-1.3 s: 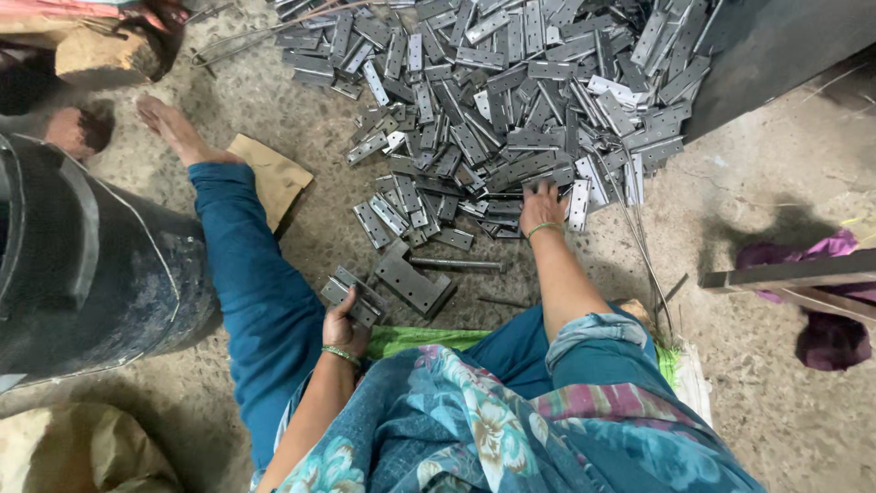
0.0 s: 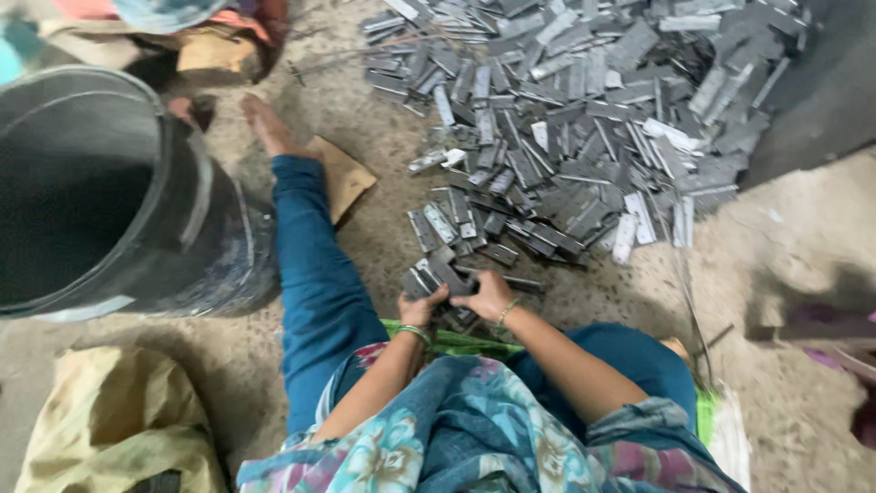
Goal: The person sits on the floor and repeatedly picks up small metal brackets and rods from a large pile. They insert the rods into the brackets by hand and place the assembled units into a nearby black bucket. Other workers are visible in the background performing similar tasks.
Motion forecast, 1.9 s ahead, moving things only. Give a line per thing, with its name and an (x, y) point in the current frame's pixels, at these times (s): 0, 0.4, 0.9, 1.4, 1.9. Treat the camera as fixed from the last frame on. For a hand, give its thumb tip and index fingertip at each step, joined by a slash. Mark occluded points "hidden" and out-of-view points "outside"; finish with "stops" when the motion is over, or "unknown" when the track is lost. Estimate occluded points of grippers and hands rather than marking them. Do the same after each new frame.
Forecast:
stack of metal hinge brackets: (423, 279) (425, 274) (426, 272) (421, 284) (410, 296)
grey metal hinge bracket: (449, 273) (448, 267) (455, 267) (445, 275) (421, 290)
left hand: (444, 288)/(417, 281) (449, 282)/(429, 279) (446, 279)/(435, 272) (424, 281)/(428, 274) (410, 284)/(417, 281)
right hand: (452, 303)/(466, 287) (456, 294)/(466, 278) (466, 289)/(474, 282) (498, 233)/(509, 230) (579, 223)/(616, 190)

